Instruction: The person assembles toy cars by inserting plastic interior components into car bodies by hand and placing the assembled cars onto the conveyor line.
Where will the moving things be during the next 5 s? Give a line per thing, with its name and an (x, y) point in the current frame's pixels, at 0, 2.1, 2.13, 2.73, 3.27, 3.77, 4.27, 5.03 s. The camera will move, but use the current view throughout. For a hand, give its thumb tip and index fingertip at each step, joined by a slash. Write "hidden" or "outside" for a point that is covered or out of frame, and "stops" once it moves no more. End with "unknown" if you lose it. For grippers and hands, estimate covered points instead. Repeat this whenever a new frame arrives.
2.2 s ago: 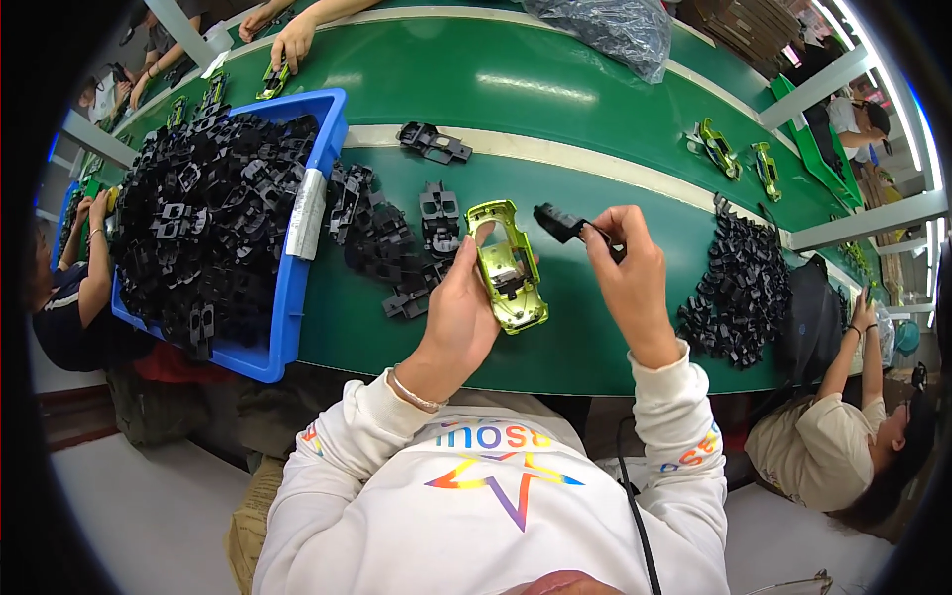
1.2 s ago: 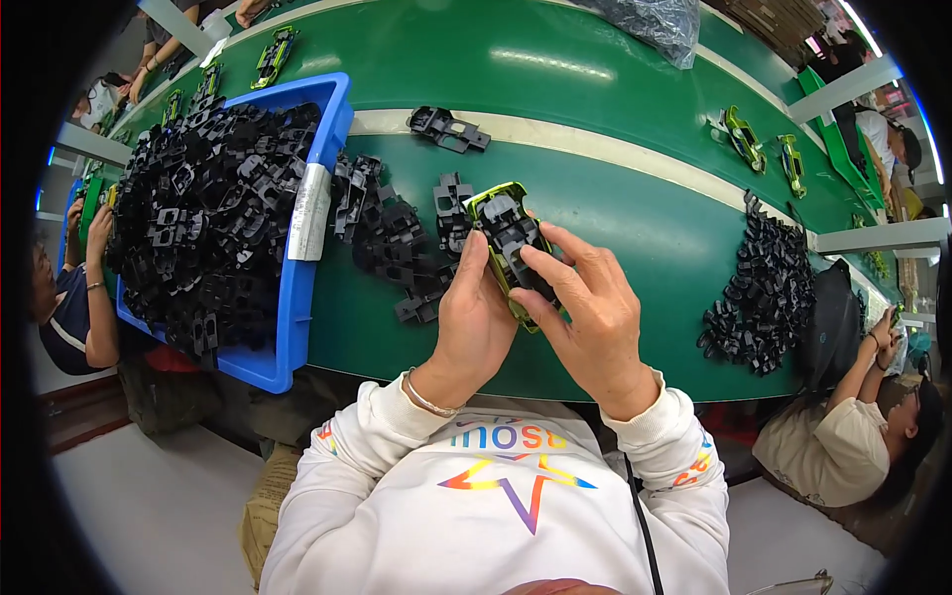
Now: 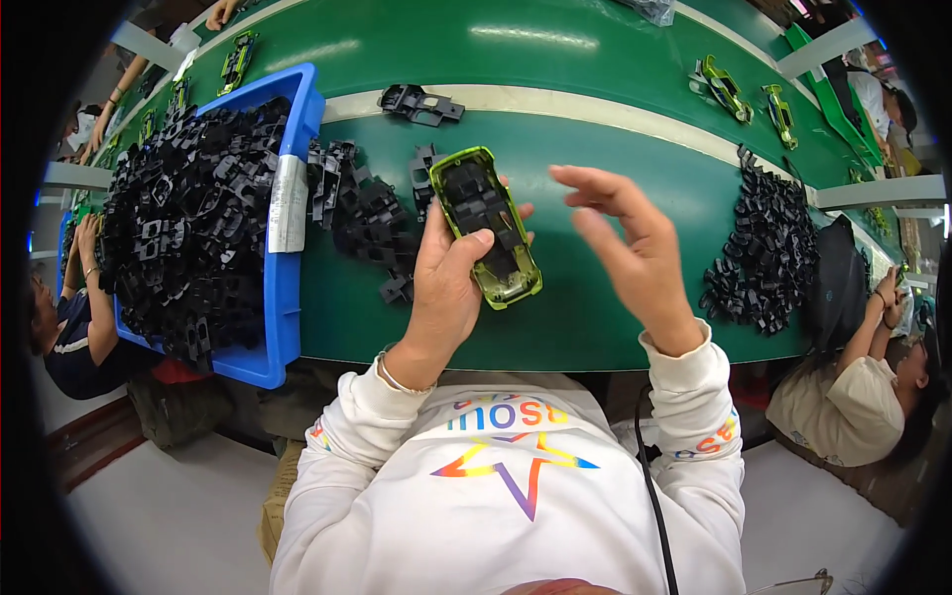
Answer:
lime green toy car body: (485, 228) (502, 235) (501, 238) (492, 222) (466, 224) (477, 235) (503, 150) (398, 24)
black plastic car interior: (482, 217) (500, 226) (499, 228) (489, 214) (462, 213) (473, 223) (501, 141) (397, 20)
small black plastic seat piece: hidden hidden hidden (542, 220) (500, 223) (488, 232) (505, 154) hidden
left hand: (486, 230)/(482, 175) (490, 235)/(492, 188) (489, 235)/(490, 189) (492, 246)/(478, 166) (485, 244)/(459, 172) (482, 248)/(467, 181) (488, 147)/(495, 122) (402, 22)/(384, 20)
right hand: (575, 225)/(565, 184) (672, 196)/(662, 172) (669, 197)/(658, 173) (563, 213)/(546, 191) (501, 220)/(517, 208) (501, 225)/(504, 201) (552, 162)/(548, 148) (539, 163)/(531, 126)

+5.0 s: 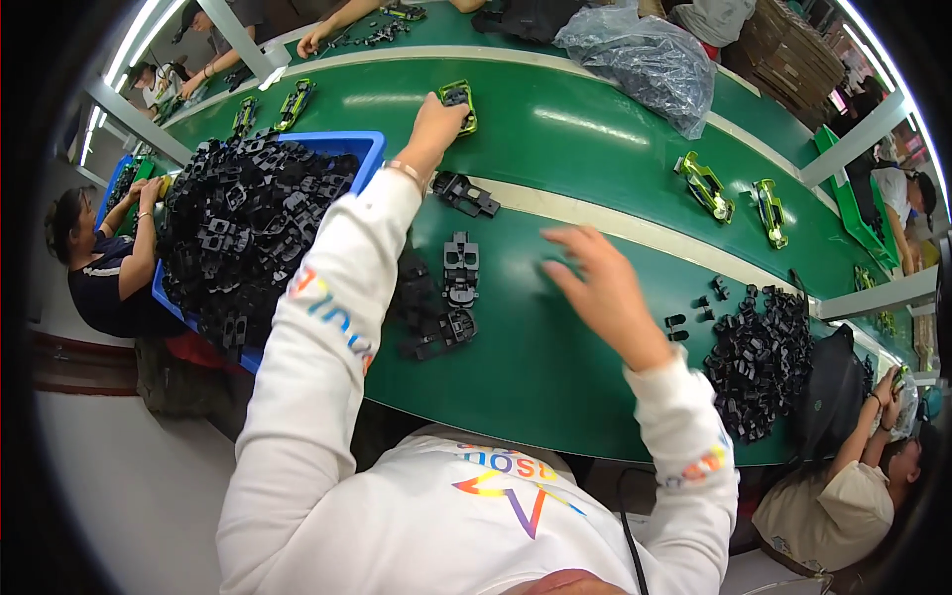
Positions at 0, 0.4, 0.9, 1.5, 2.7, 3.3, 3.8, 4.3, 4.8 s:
lime green toy car body: (458, 109) (431, 122) stops
lime green toy car body: (705, 187) (705, 187) (705, 187) (689, 175) (480, 325) (504, 317) (492, 316) stops
black plastic car interior: (458, 104) (430, 120) stops
black plastic car interior: (466, 195) (506, 181) (457, 340) (537, 298) (596, 294) (506, 308) (495, 305) stops
left hand: (463, 106)/(448, 99) (474, 304)/(498, 280) (442, 320)/(459, 308) (529, 309)/(540, 287) (457, 281)/(518, 277) (465, 293)/(514, 272) (452, 297)/(506, 278) (447, 295)/(502, 275) (489, 311)/(512, 286)
right hand: (552, 266)/(551, 232) (525, 206)/(524, 196) (536, 329)/(533, 308) (681, 198)/(710, 181) (601, 324)/(612, 297) (516, 356)/(523, 319) (516, 366)/(499, 321) (516, 364)/(497, 315) (516, 358)/(504, 316)

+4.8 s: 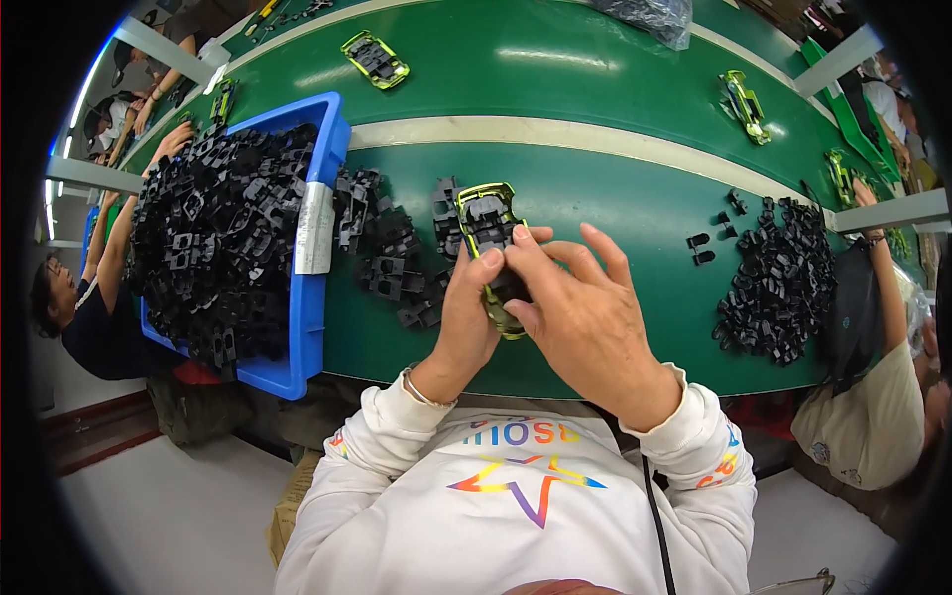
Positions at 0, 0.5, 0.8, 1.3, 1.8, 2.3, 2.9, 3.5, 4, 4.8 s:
lime green toy car body: (495, 259) (526, 261) (498, 234) (468, 233) (449, 232) (503, 233) (503, 245) (526, 257) (521, 259) (539, 262)
black plastic car interior: (494, 241) (513, 246) (483, 221) (471, 220) (451, 221) (497, 221) (504, 234) (524, 243) (522, 246) (539, 249)
small black plastic seat piece: (701, 248) (701, 248) (701, 248) (697, 259) (700, 266) (621, 240) (508, 245) (522, 259) (522, 254) (540, 260)
left hand: (495, 254)/(515, 222) (520, 240)/(526, 209) (488, 211)/(499, 192) (458, 223)/(471, 179) (433, 233)/(472, 177) (499, 238)/(493, 179) (491, 247)/(502, 197) (508, 256)/(520, 205) (519, 262)/(529, 207) (524, 248)/(541, 207)
right hand: (534, 301)/(513, 255) (712, 269)/(719, 242) (720, 262)/(714, 230) (700, 267)/(701, 248) (693, 271)/(702, 252) (615, 249)/(618, 228) (543, 275)/(530, 244) (548, 271)/(536, 248) (557, 267)/(554, 231) (559, 255)/(545, 227)

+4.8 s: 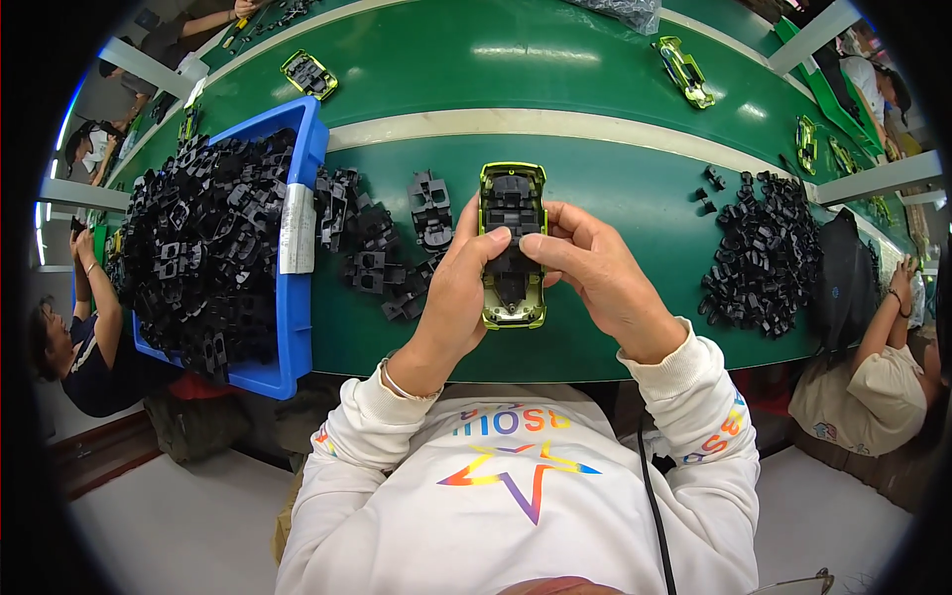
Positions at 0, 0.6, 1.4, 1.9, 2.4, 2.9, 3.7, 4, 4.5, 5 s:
lime green toy car body: (513, 245) (506, 248) (408, 55) (380, 54) stops
lime green toy car body: (684, 71) (684, 71) (684, 71) (651, 68) (530, 217) (485, 271) (445, 318) (455, 284) (471, 264) (456, 255)
black plastic car interior: (513, 234) (505, 236) (406, 52) (379, 51) stops
black plastic car interior: (431, 208) (431, 208) (431, 208) (431, 208) (431, 208) (431, 208) (518, 195) (547, 193) (559, 243) (463, 251)
left hand: (498, 233)/(514, 193) (499, 249)/(511, 202) (400, 49)/(401, 41) (505, 51)/(477, 55) (494, 192)/(523, 181) (488, 253)/(518, 235) (429, 275)/(484, 264) (423, 242)/(480, 234) (433, 224)/(483, 209) (414, 226)/(464, 199)
right hand: (532, 236)/(519, 213) (517, 238)/(512, 226) (681, 119)/(689, 99) (662, 75)/(641, 85) (695, 202)/(696, 186) (597, 206)/(592, 185) (539, 191)/(527, 177) (593, 193)/(539, 181) (577, 259)/(563, 221) (500, 276)/(493, 210)

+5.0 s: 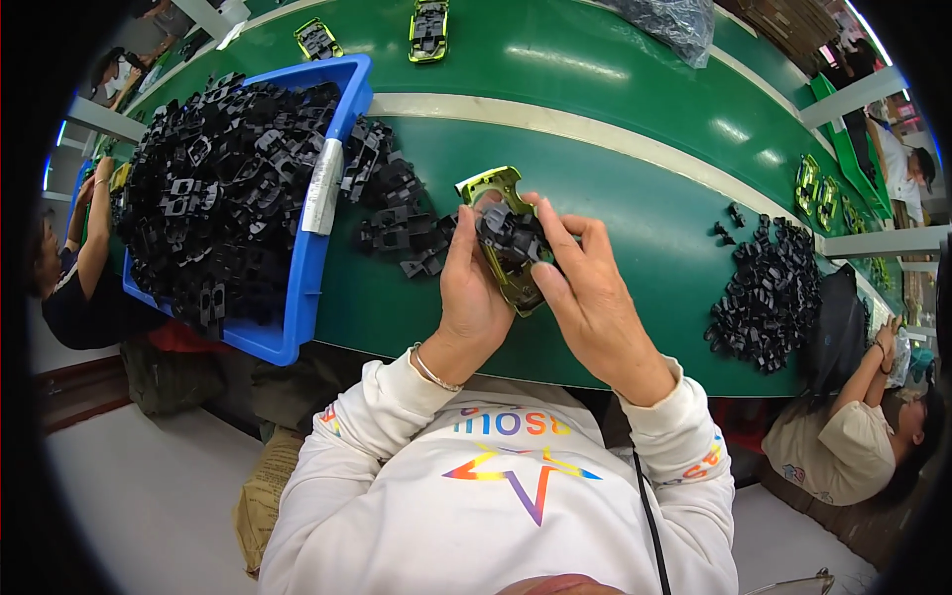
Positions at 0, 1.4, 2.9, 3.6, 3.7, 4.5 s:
lime green toy car body: (507, 241) (494, 225) (497, 224) (501, 212) (500, 210) (547, 260)
black plastic car interior: (513, 238) (496, 216) (496, 202) (495, 192) (495, 191) (548, 247)
left hand: (456, 206)/(508, 189) (443, 203)/(510, 184) (442, 190)/(516, 184) (444, 187)/(521, 183) (448, 186)/(521, 183) (546, 245)/(554, 216)
right hand: (537, 271)/(543, 204) (505, 273)/(522, 227) (522, 270)/(501, 220) (517, 265)/(497, 218) (518, 265)/(498, 219) (554, 197)/(540, 190)

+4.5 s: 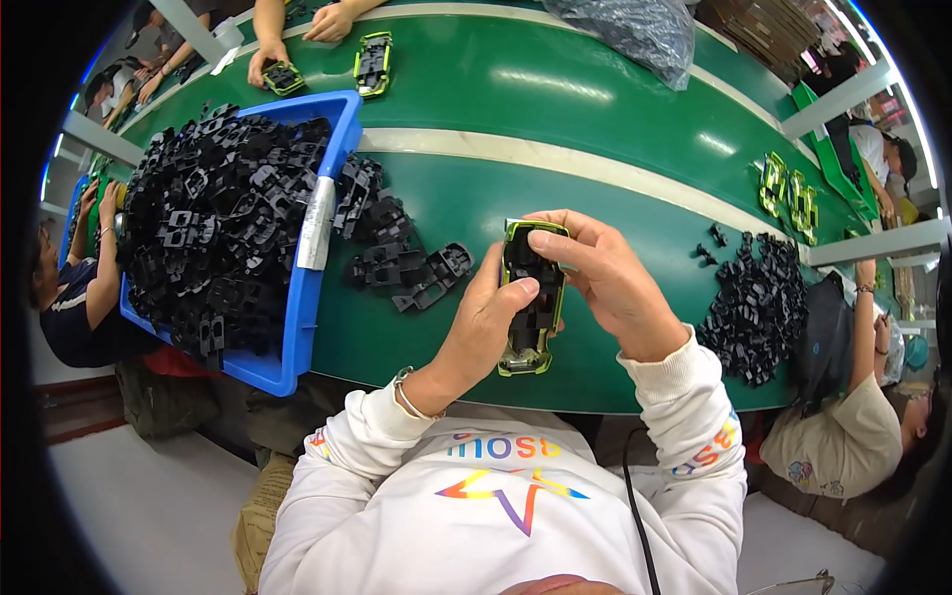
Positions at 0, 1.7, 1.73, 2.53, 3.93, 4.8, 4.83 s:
lime green toy car body: (531, 295) (491, 227) (484, 227) (497, 256) (507, 202) (420, 58) (420, 58)
black plastic car interior: (531, 283) (485, 218) (478, 218) (493, 246) (505, 192) (422, 55) (422, 55)
small black plastic seat piece: hidden (715, 222) (712, 221) (511, 263) (503, 199) hidden hidden
left hand: (529, 281)/(537, 251) (480, 245)/(483, 177) (476, 249)/(477, 177) (503, 294)/(484, 215) (502, 191)/(468, 153) (438, 288)/(444, 252) (441, 289)/(451, 255)
right hand: (536, 234)/(523, 226) (723, 225)/(718, 217) (720, 226)/(715, 216) (516, 259)/(517, 244) (517, 195)/(514, 196) (608, 97)/(627, 81) (651, 108)/(673, 96)

